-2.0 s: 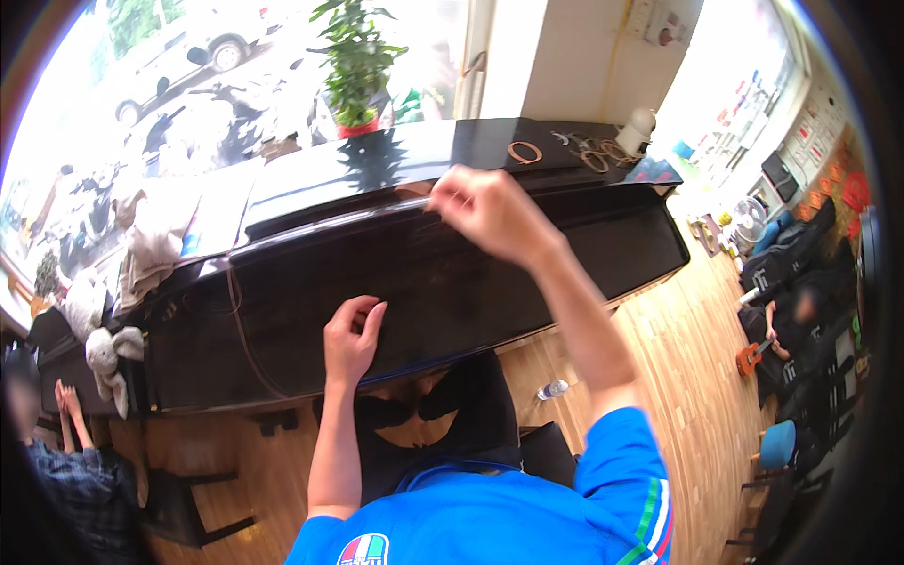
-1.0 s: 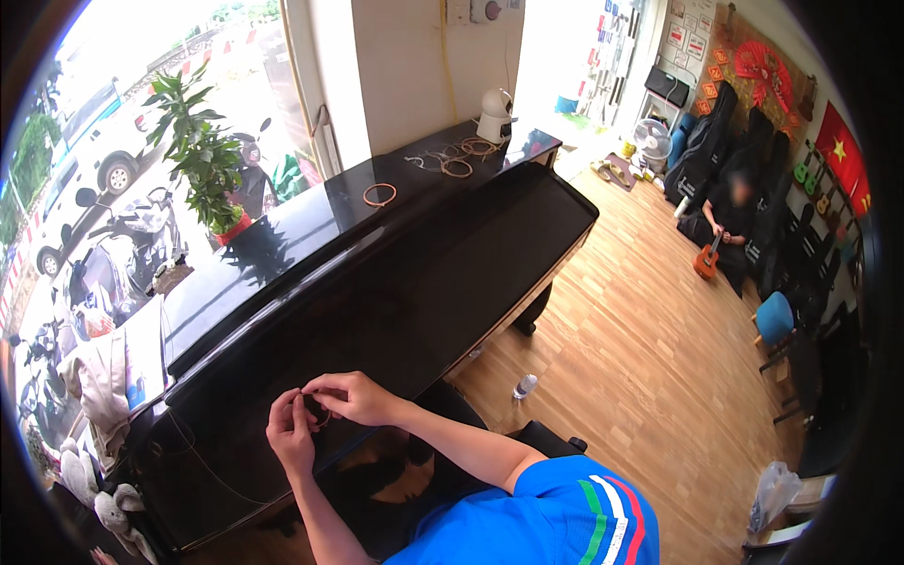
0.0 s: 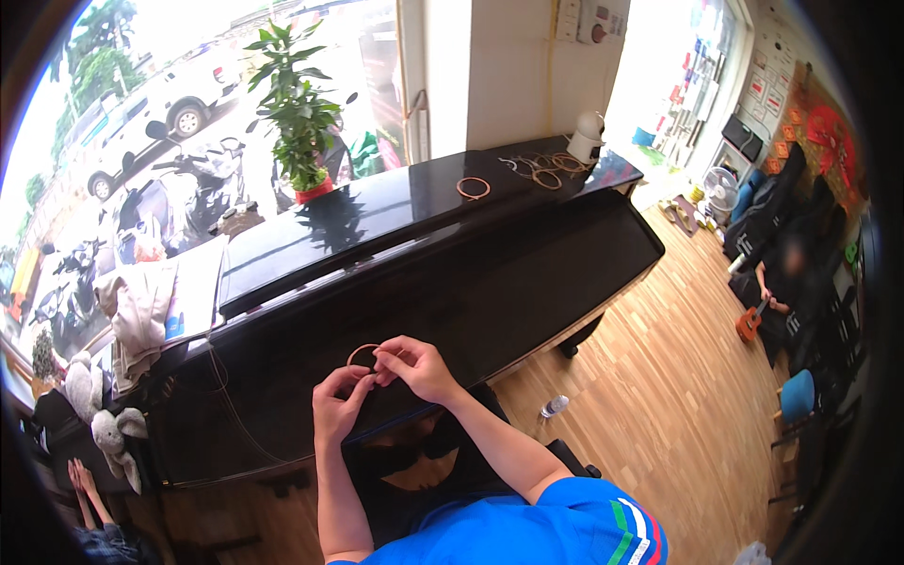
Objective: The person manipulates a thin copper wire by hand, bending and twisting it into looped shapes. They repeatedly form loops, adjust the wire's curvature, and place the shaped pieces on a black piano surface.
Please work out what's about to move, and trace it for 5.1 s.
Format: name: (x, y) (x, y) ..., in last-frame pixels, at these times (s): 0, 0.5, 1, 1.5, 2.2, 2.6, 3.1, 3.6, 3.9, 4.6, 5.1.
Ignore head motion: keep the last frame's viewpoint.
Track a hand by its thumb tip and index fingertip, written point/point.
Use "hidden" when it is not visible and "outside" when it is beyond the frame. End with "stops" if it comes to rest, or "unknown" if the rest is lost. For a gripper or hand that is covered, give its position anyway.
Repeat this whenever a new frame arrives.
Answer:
left hand: (370, 379)/(366, 372) (358, 377)/(353, 372) (351, 373)/(357, 368) (351, 369)/(353, 361) (340, 368)/(342, 360) (344, 369)/(346, 360) (356, 380)/(358, 369) (369, 384)/(369, 369) (377, 388)/(381, 376) (349, 379)/(354, 362) (346, 378)/(353, 364)
right hand: (383, 356)/(376, 353) (379, 370)/(372, 364) (386, 356)/(382, 345) (397, 343)/(389, 343) (385, 363)/(372, 353) (386, 377)/(370, 357) (389, 362)/(377, 347) (388, 358)/(378, 341) (386, 359)/(378, 342) (380, 361)/(379, 353) (374, 362)/(381, 358)

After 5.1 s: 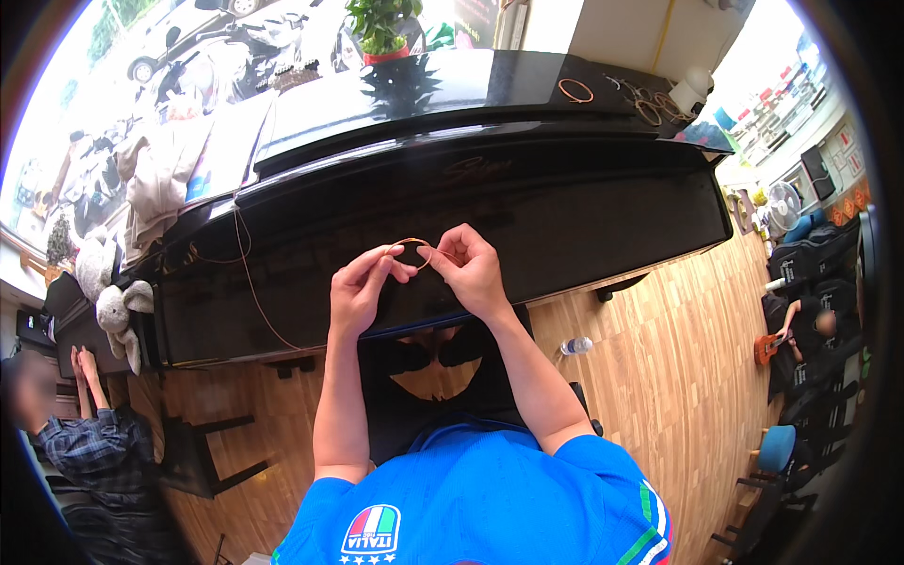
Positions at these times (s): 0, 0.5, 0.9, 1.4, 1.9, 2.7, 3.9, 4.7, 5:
left hand: (390, 262)/(402, 247) (400, 257)/(409, 245) (405, 260)/(414, 246) (385, 248)/(386, 232) (392, 255)/(394, 240) (392, 254)/(394, 239) (407, 269)/(395, 238) (394, 264)/(400, 250) (393, 274)/(404, 253)
right hand: (426, 250)/(434, 246) (442, 243)/(437, 237) (436, 262)/(434, 256) (437, 263)/(433, 257) (435, 267)/(430, 260) (433, 271)/(426, 248) (433, 271)/(432, 264) (447, 257)/(449, 254) (445, 262)/(442, 245)

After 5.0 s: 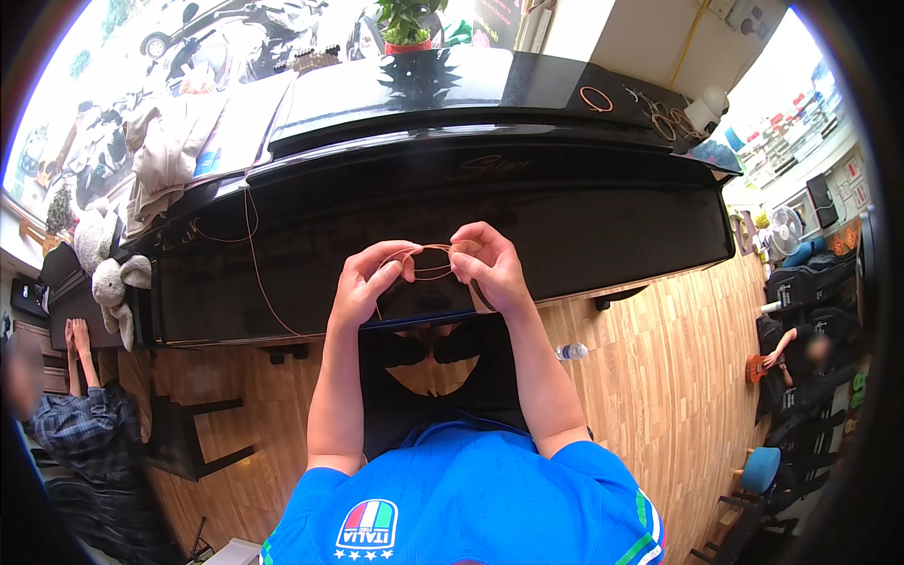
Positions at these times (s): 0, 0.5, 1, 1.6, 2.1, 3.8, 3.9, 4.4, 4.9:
thin copper wire: (431, 260) (443, 280) (441, 281) (453, 312) (460, 267) (196, 181) (202, 177) (213, 184) (204, 182)
thin copper wire: (246, 191) (246, 191) (246, 191) (246, 191) (246, 191) (246, 191) (246, 191) (280, 164) (268, 130)
left hand: (403, 265)/(415, 245) (378, 257)/(412, 268) (385, 252)/(416, 255) (406, 257)/(415, 243) (385, 238)/(397, 218) (188, 240)/(201, 233) (197, 234)/(206, 227) (234, 203)/(238, 204) (248, 193)/(243, 201)
right hand: (455, 257)/(454, 239) (452, 265)/(447, 248) (447, 268)/(442, 253) (454, 255)/(446, 253) (562, 275)/(554, 287) (322, 29)/(332, 31) (326, 39)/(334, 38) (339, 58)/(336, 46) (296, 111)/(298, 108)

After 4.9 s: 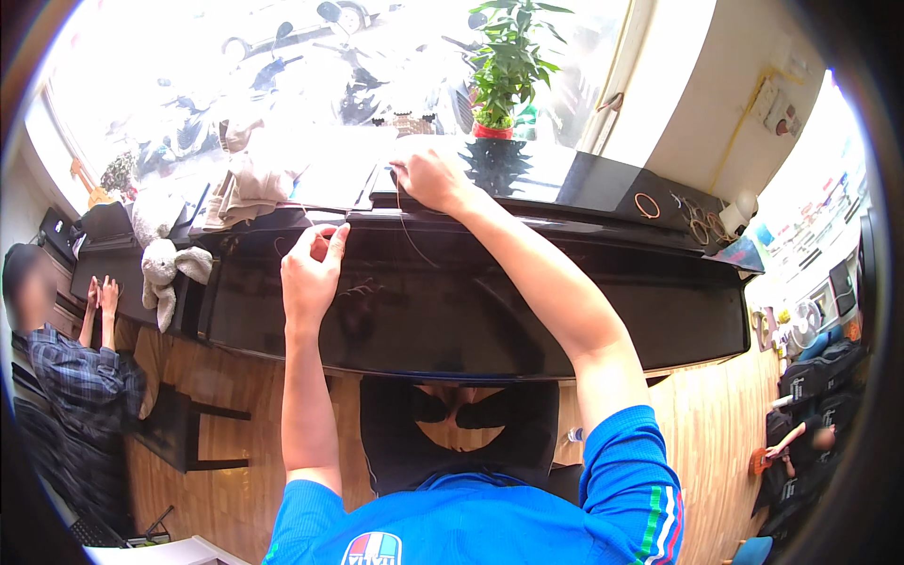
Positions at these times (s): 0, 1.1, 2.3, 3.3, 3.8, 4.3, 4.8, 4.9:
thin copper wire: (302, 208) (341, 210) (346, 218) (344, 218) (345, 220) (342, 215) (326, 216) (321, 215)
thin copper wire: (376, 181) (358, 225) (349, 220) stops
left hand: (343, 231)/(334, 236) (366, 237)/(337, 220) (347, 254)/(334, 224) (337, 254)/(336, 232) (344, 257)/(337, 236) (359, 243)/(342, 220) (358, 239)/(327, 215) (363, 241)/(323, 216)
right hand: (395, 168)/(395, 165) (405, 147)/(388, 128) (406, 131)/(412, 126) (391, 131)/(406, 136) (399, 132)/(404, 129) (416, 139)/(412, 120) (524, 292)/(528, 277) (521, 308)/(525, 294)

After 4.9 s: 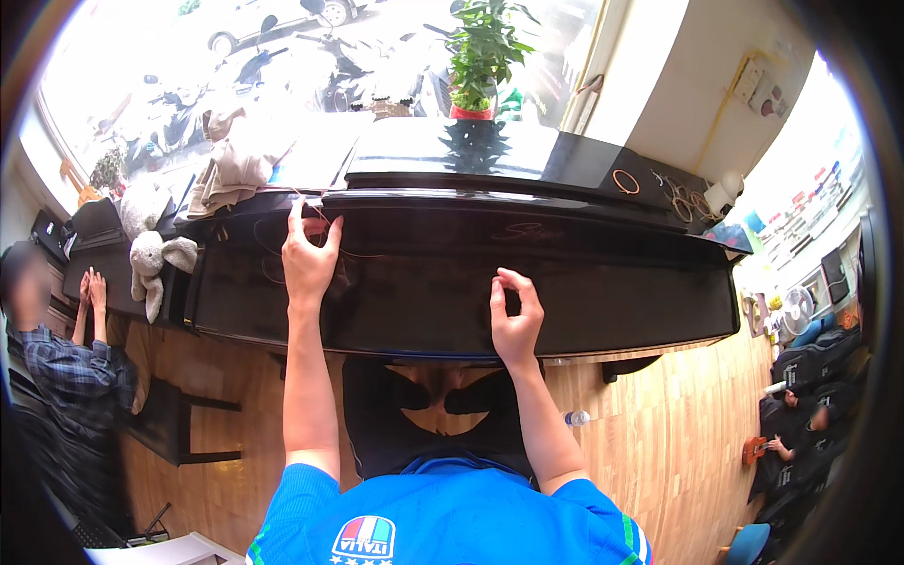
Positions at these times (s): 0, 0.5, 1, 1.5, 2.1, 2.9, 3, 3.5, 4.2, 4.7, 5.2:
left hand: (342, 220)/(304, 198) (440, 282)/(432, 284) (463, 302)/(464, 276) (467, 305)/(470, 263) (470, 334)/(469, 274) (449, 379)/(479, 281) (443, 380)/(478, 279) (433, 484)/(438, 381) (427, 400)/(488, 349) (454, 334)/(508, 303) (461, 325)/(508, 306)
right hand: (500, 284)/(503, 270) (482, 293)/(483, 288) (475, 304)/(476, 295) (465, 305)/(479, 266) (444, 369)/(469, 281) (461, 379)/(458, 277) (459, 383)/(458, 275) (438, 508)/(391, 422) (456, 417)/(407, 377) (468, 327)/(426, 284) (466, 319)/(427, 287)

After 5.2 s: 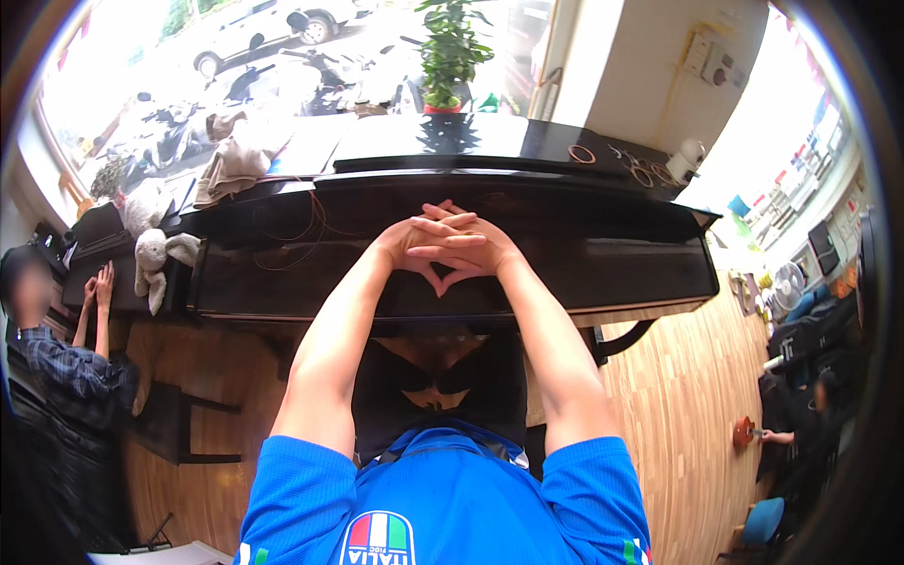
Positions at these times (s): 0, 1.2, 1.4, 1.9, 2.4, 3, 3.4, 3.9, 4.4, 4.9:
left hand: (441, 293)/(482, 270) (431, 303)/(467, 276) (422, 300)/(462, 261) (478, 288)/(519, 276) (587, 347)/(648, 350) (483, 274)/(518, 260) (507, 296)/(545, 281) (500, 293)/(543, 272) (504, 304)/(548, 276) (508, 303)/(551, 279)
right hand: (445, 286)/(406, 254) (443, 303)/(408, 259) (436, 301)/(402, 260) (488, 302)/(471, 253) (592, 358)/(604, 311) (490, 286)/(476, 232) (513, 303)/(507, 247) stops

